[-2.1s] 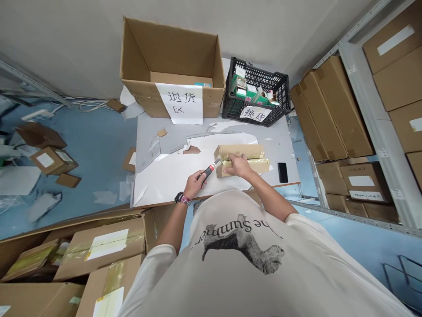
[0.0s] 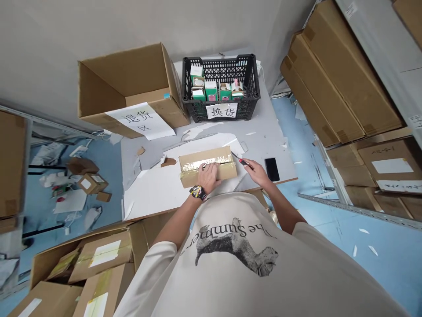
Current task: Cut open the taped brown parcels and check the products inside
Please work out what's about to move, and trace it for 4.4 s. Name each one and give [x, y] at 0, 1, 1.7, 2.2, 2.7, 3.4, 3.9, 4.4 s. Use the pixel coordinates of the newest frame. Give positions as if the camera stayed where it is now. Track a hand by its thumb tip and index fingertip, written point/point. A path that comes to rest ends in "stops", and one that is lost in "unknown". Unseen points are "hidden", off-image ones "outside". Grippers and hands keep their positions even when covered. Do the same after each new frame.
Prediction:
red and black utility knife: [244, 163] [248, 170] [245, 167] [245, 165] [246, 163] [246, 142] [246, 150] [206, 160]
left hand: [220, 179]/[220, 165] [222, 180]/[220, 167] [220, 182]/[219, 168] [219, 183]/[220, 170] [216, 184]/[220, 170] [217, 187]/[222, 174] [223, 181]/[227, 169] [209, 173]/[214, 170]
right hand: [246, 166]/[241, 160] [252, 172]/[245, 166] [248, 170]/[242, 163] [249, 171]/[244, 162] [248, 168]/[243, 159] [250, 148]/[246, 140] [244, 154]/[243, 146] [205, 168]/[208, 162]

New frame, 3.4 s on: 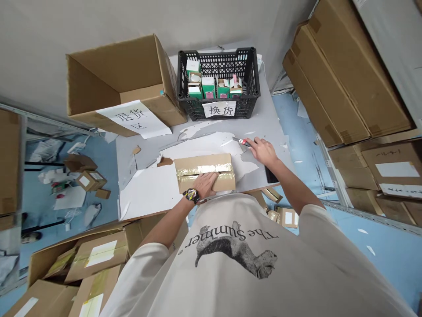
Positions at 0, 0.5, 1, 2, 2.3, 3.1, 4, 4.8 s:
red and black utility knife: [245, 143] [243, 152] [202, 163] [172, 188] [173, 185] [171, 185] [167, 180] [163, 171]
left hand: [214, 189]/[219, 175] [220, 183]/[224, 170] [204, 176]/[210, 172] [168, 194]/[172, 183] [170, 190]/[174, 180] [169, 190]/[172, 180] [165, 186]/[169, 176] [161, 178]/[163, 167]
right hand: [249, 149]/[244, 141] [242, 156]/[241, 147] [201, 171]/[204, 164] [200, 168]/[193, 159] [201, 168]/[194, 159] stops

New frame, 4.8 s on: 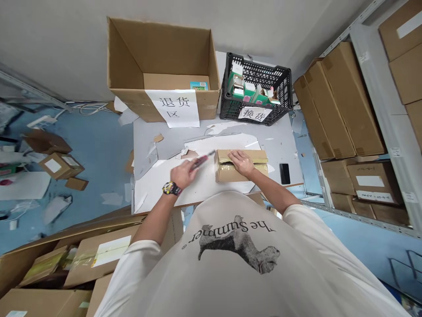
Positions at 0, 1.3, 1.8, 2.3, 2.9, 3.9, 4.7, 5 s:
small taped brown cardboard parcel: [241, 166] [239, 165] [240, 162] [236, 158] [236, 158] [238, 166] [242, 167] [242, 166]
red and black utility knife: [200, 161] [193, 174] [193, 174] [193, 174] [193, 174] [193, 174] [204, 167] [231, 164]
left hand: [199, 168]/[198, 158] [209, 161]/[208, 163] [220, 160]/[219, 159] [219, 176]/[214, 165] [222, 165]/[219, 164] [209, 183]/[209, 172] [207, 171]/[204, 169] [225, 176]/[225, 170]
right hand: [233, 162]/[228, 154] [260, 161]/[257, 162] [262, 157]/[257, 154] [259, 167]/[255, 162] [255, 164]/[251, 160] [255, 179]/[253, 177] [243, 171]/[239, 166] [229, 170]/[226, 166]

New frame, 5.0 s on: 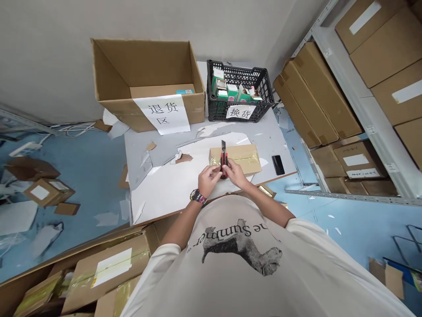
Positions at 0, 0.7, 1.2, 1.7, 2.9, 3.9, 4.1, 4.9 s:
red and black utility knife: [224, 159] [230, 162] [227, 162] [233, 163] [226, 165] [232, 164] [237, 162] [265, 160]
left hand: [220, 172]/[219, 167] [218, 173]/[216, 156] stops
right hand: [223, 165]/[220, 163] [237, 163]/[234, 162] [231, 165]/[230, 163] [238, 166]/[236, 164] [232, 167]/[228, 165] [241, 164]/[237, 164] [245, 162]/[241, 163] [273, 161]/[266, 161]

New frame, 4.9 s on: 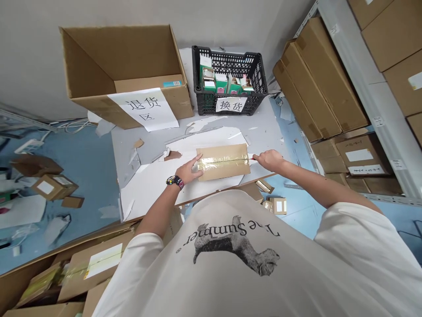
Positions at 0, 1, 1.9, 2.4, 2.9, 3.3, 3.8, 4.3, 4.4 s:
red and black utility knife: [255, 158] [256, 156] [244, 148] [245, 148] [255, 154] stops
left hand: [203, 172]/[201, 154] [238, 175]/[237, 157] [241, 175]/[236, 159] [243, 168]/[239, 160] stops
right hand: [263, 160]/[257, 159] [259, 159]/[256, 156] [244, 152]/[241, 144] [244, 153]/[240, 144] [257, 155]/[255, 155] stops

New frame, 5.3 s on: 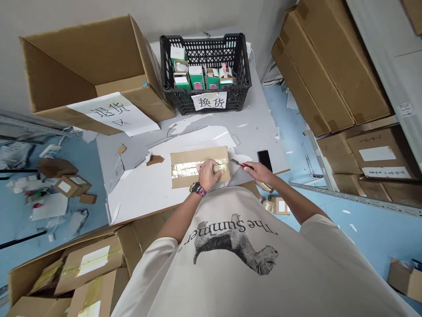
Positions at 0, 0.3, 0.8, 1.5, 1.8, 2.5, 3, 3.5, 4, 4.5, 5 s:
red and black utility knife: [244, 166] [240, 167] [237, 170] [238, 172] [236, 170] [237, 173] [228, 146] [228, 148] [240, 160] [232, 161] [232, 162]
left hand: [218, 172]/[217, 167] [220, 171]/[217, 167] [220, 170]/[216, 166] [218, 168]/[216, 166] [218, 167]/[215, 166] [218, 168]/[215, 167] [222, 167]/[220, 163] [225, 170]/[222, 167] [211, 160]/[219, 155] [213, 162]/[219, 152] [216, 162]/[220, 148]
right hand: [244, 167]/[242, 169] [241, 169]/[240, 170] [238, 172]/[236, 175] [238, 175]/[237, 178] [236, 173]/[235, 175] [238, 176]/[237, 178] [221, 153]/[223, 148] [225, 154]/[224, 148] [244, 164]/[237, 157] [223, 166]/[227, 161] [230, 164]/[229, 159]

